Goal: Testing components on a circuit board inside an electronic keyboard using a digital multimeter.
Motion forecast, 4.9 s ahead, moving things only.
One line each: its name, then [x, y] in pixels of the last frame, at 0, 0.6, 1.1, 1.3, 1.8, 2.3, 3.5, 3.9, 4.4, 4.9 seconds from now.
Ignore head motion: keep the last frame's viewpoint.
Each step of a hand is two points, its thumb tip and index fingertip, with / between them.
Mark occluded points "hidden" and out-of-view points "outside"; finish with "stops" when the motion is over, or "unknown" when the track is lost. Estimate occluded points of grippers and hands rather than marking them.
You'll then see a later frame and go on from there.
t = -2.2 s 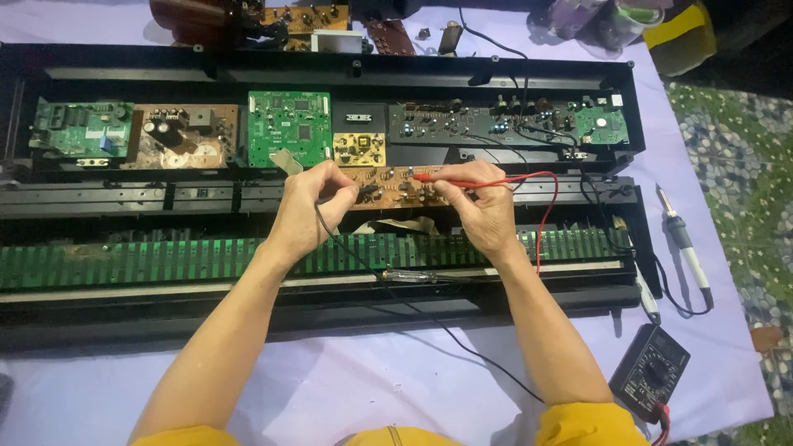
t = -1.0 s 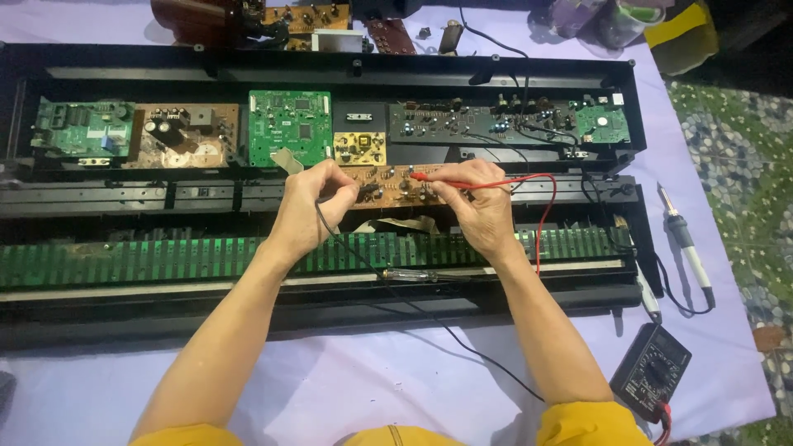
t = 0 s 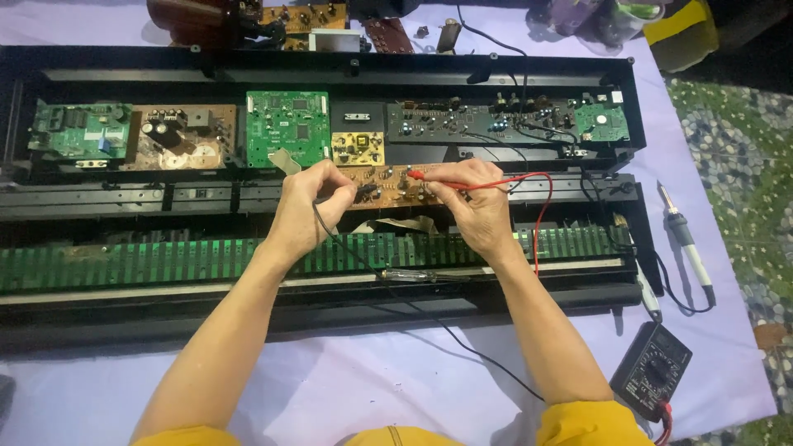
red multimeter probe: [449, 181] [449, 182] [450, 182] [450, 182] [453, 181] [456, 181] [465, 176] [472, 174] [468, 177] [476, 176]
right hand: [429, 182]/[423, 175] [431, 184]/[426, 177] [432, 183]/[428, 175] [430, 184]/[427, 175] [434, 181]/[429, 174] [437, 179]/[434, 175] [446, 172]/[441, 172] [456, 169]/[450, 170] [450, 173]/[447, 173] [456, 169]/[452, 170]

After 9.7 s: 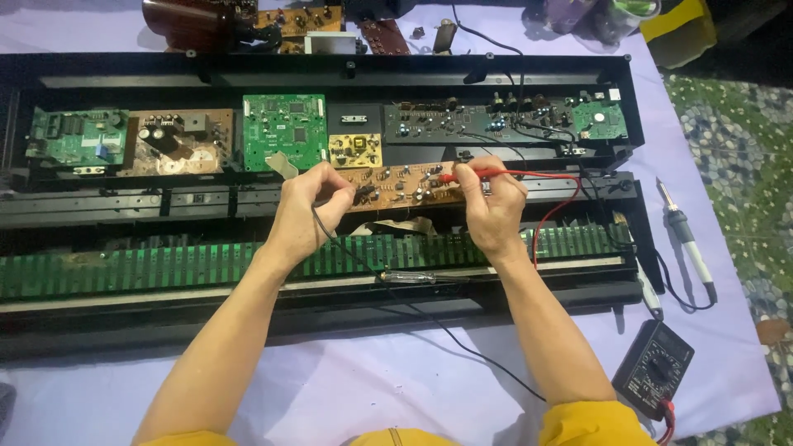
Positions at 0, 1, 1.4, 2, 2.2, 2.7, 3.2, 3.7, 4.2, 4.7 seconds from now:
right hand: [461, 166]/[459, 175] [446, 168]/[444, 175] [448, 169]/[448, 176] [442, 171]/[444, 180] stops

